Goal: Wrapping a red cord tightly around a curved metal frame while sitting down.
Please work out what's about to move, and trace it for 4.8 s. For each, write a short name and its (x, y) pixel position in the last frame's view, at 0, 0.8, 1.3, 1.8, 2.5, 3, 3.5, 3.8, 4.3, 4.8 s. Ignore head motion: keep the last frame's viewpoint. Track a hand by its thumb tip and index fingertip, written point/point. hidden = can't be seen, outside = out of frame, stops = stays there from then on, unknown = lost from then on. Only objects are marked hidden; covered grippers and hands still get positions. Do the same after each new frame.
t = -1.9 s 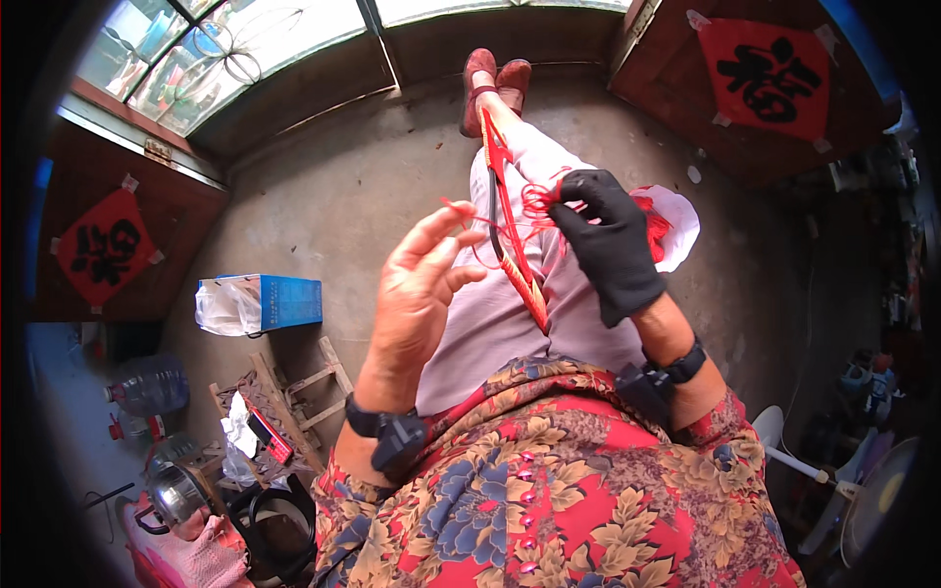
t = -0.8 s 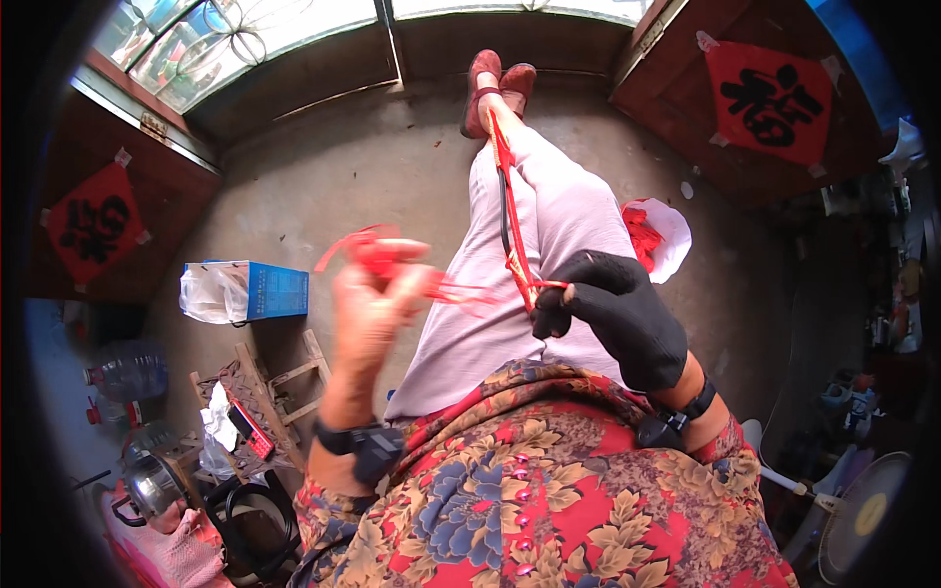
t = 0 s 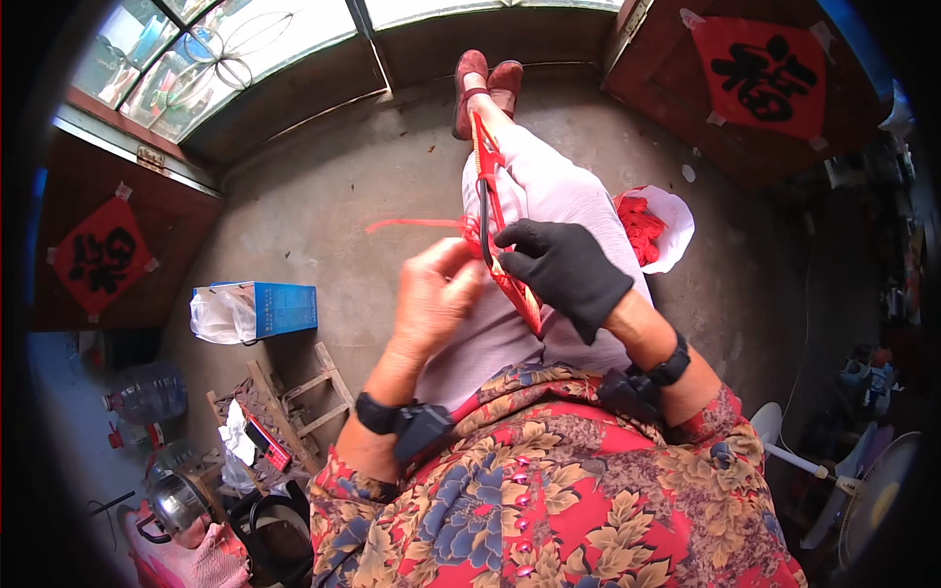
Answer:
curved metal frame partly wrapped in red: (494, 219) (494, 219) (476, 225) (459, 224) (480, 222) stops
bundle of red cord: (473, 235) (677, 424) (498, 303) (466, 316) (495, 306) (530, 210) (434, 249) (320, 376) (429, 284) (375, 237)
left hand: (480, 260)/(482, 248) (389, 262)/(444, 247) (432, 356)/(436, 366) (431, 283)/(436, 274) (460, 314)/(466, 330) (467, 260)/(477, 237) (427, 252)/(438, 237) (271, 360)/(284, 372) (475, 296)/(459, 268) (368, 245)/(371, 222)
right hand: (507, 257)/(508, 246) (722, 355)/(675, 377) (488, 316)/(500, 293) (479, 328)/(489, 307) (500, 322)/(512, 302) (534, 235)/(518, 208) (513, 244)/(512, 228) (468, 293)/(456, 217) (554, 293)/(540, 302) (550, 216)/(536, 202)

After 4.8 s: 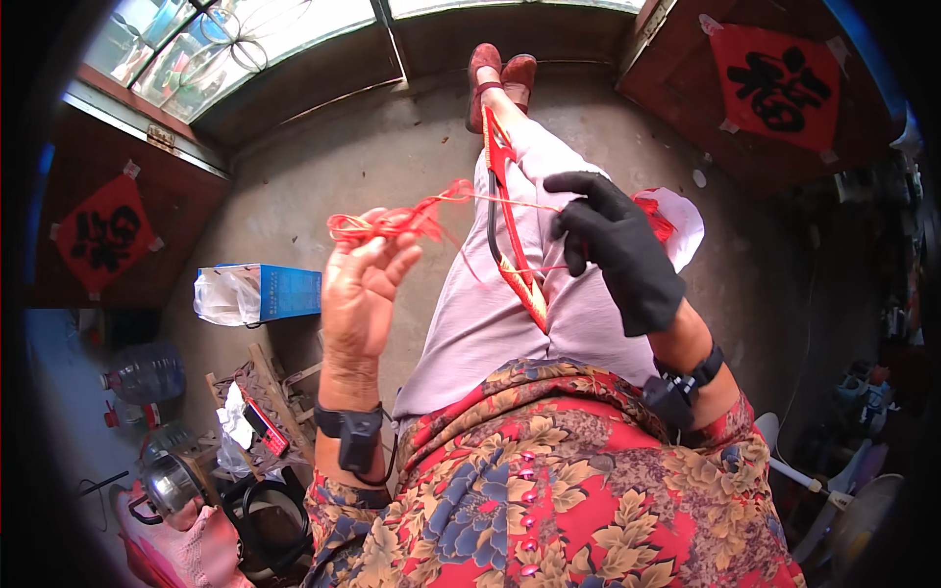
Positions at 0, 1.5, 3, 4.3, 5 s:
bundle of red cord: (385, 225) (526, 268) (264, 347) (495, 241) (667, 289)
left hand: (378, 232)/(381, 210) (456, 332)/(462, 345) (241, 317)/(272, 297) (484, 261)/(466, 216) (383, 273)/(438, 258)
right hand: (564, 210)/(550, 196) (509, 271)/(514, 248) (463, 296)/(460, 291) (507, 239)/(505, 236) (697, 275)/(637, 246)

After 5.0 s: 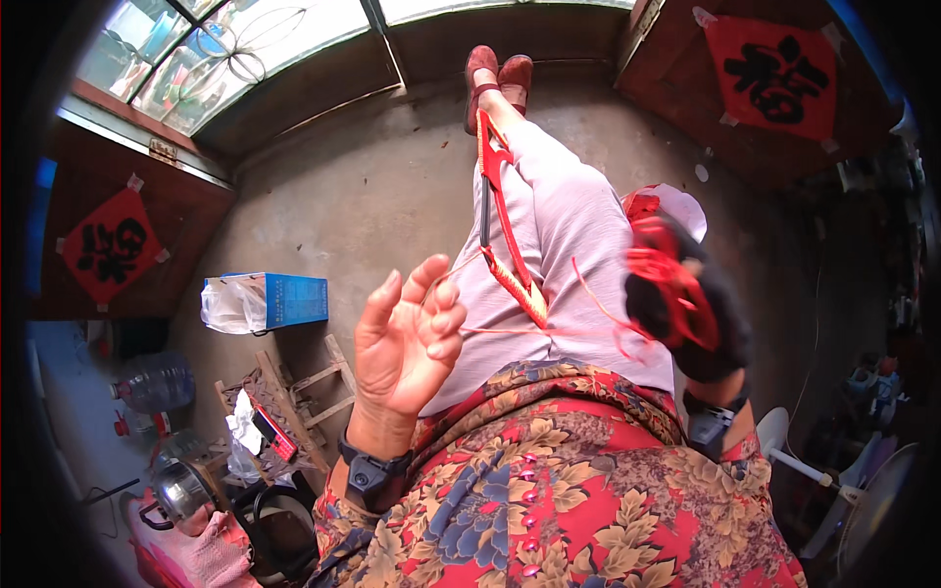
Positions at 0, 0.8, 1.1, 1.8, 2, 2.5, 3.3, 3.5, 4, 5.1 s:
bundle of red cord: (665, 287) (545, 216) (501, 236) (308, 365) (222, 367) (473, 280) (561, 198) (662, 223) (499, 273) (483, 239)
left hand: (386, 276)/(440, 260) (436, 264)/(460, 231) (490, 254)/(492, 237) (287, 328)/(325, 314) (195, 344)/(222, 322) (507, 277)/(489, 253) (404, 239)/(445, 229) (421, 262)/(512, 277) (427, 308)/(445, 304) (475, 244)/(481, 234)
right hand: (694, 272)/(634, 244) (553, 226)/(544, 207) (513, 260)/(506, 211) (479, 283)/(467, 221) (452, 297)/(444, 281) (544, 288)/(540, 299) (567, 202)/(556, 191) (705, 221)/(660, 221) (496, 290)/(507, 266) (514, 252)/(512, 213)

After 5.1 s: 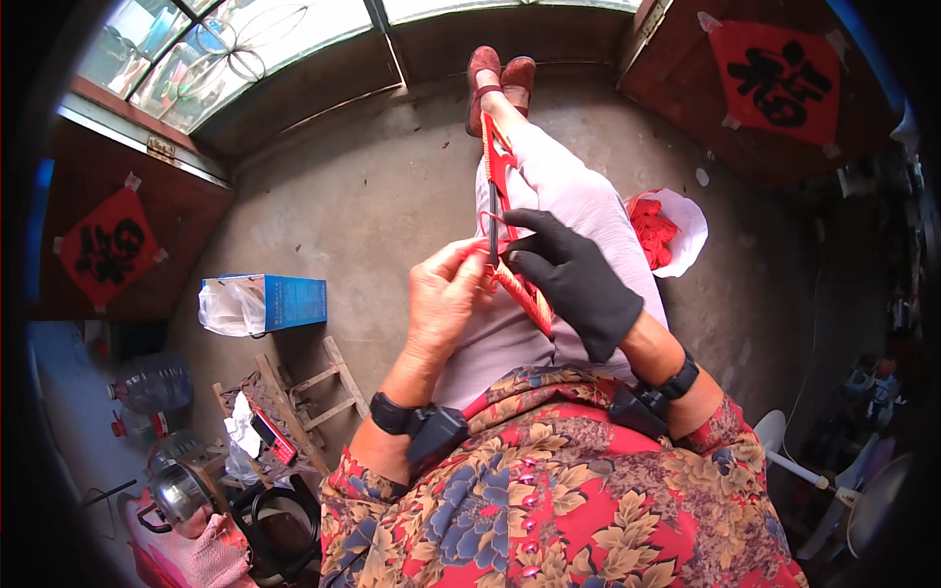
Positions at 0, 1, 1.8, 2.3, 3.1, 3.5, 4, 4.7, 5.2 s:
bundle of red cord: (487, 245) (476, 271) (525, 247) (637, 252) (623, 192) (468, 260) (228, 340) (405, 245) (560, 211)
left hand: (478, 250)/(484, 239) (516, 280)/(499, 263) (455, 253)/(488, 249) (396, 273)/(450, 274) (441, 266)/(461, 234) (464, 262)/(474, 259) (165, 327)/(178, 336) (426, 255)/(421, 230) (464, 264)/(466, 247)
right hand: (519, 258)/(516, 219) (564, 292)/(558, 305) (543, 246)/(536, 233) (614, 240)/(584, 229) (625, 218)/(616, 199) (543, 262)/(541, 234) (480, 275)/(473, 278) (576, 215)/(573, 189) (561, 225)/(546, 216)

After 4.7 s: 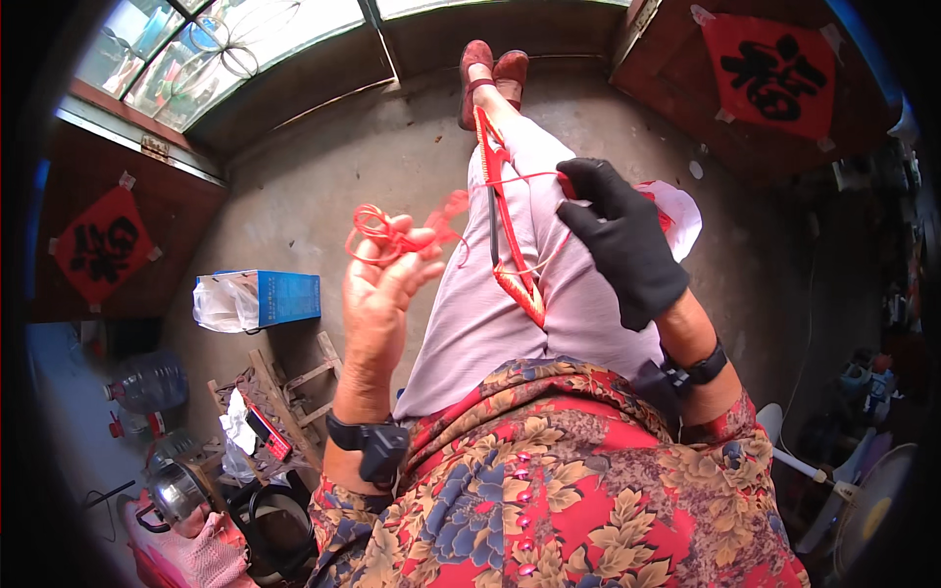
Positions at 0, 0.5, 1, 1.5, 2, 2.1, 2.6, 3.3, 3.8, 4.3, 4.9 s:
bundle of red cord: (394, 235) (550, 200) (634, 269) (538, 278) (560, 226) (516, 248) (356, 296) (467, 262) (349, 280) (389, 247) (475, 231)
left hand: (415, 245)/(411, 220) (453, 254)/(456, 237) (373, 264)/(432, 251) (426, 346)/(438, 363) (468, 254)/(475, 230) (496, 263)/(498, 236) (289, 277)/(314, 279) (507, 279)/(484, 262) (323, 272)/(343, 242) (392, 253)/(400, 233) (474, 255)/(479, 245)
right hand: (566, 204)/(563, 177) (551, 214)/(536, 205) (657, 240)/(607, 236) (539, 231)/(525, 245) (559, 219)/(554, 216) (523, 242)/(517, 236) (511, 252)/(519, 189) (539, 277)/(541, 293) (554, 226)/(552, 240) (537, 225)/(527, 229) (502, 261)/(503, 249)

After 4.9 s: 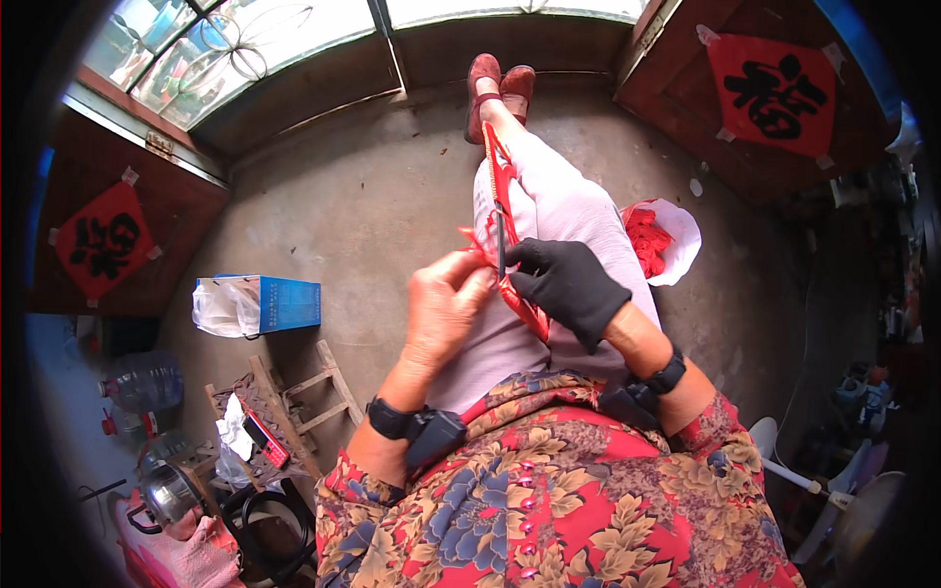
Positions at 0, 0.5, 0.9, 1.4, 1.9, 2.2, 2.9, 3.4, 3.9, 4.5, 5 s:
bundle of red cord: (484, 247) (620, 205) (622, 272) (514, 293) (514, 294) (513, 296) (522, 294) (514, 299) (511, 309) (505, 331) (500, 330)
left hand: (482, 271)/(488, 261) (456, 303)/(496, 265) (425, 282)/(474, 265) (463, 336)/(465, 315) (444, 305)/(456, 295) (475, 324)/(471, 313) (333, 440)/(364, 455) (357, 418)/(366, 430) (487, 303)/(483, 268) (457, 294)/(475, 291) (472, 296)/(494, 298)
right hand: (511, 277)/(511, 266) (645, 203)/(611, 190) (607, 273)/(586, 267) (506, 320)/(510, 294) (509, 318)/(513, 296) (507, 321)/(516, 302) (510, 318)/(514, 295) (502, 321)/(512, 297) (502, 326)/(508, 301) (514, 338)/(516, 314) (514, 337)/(514, 314)

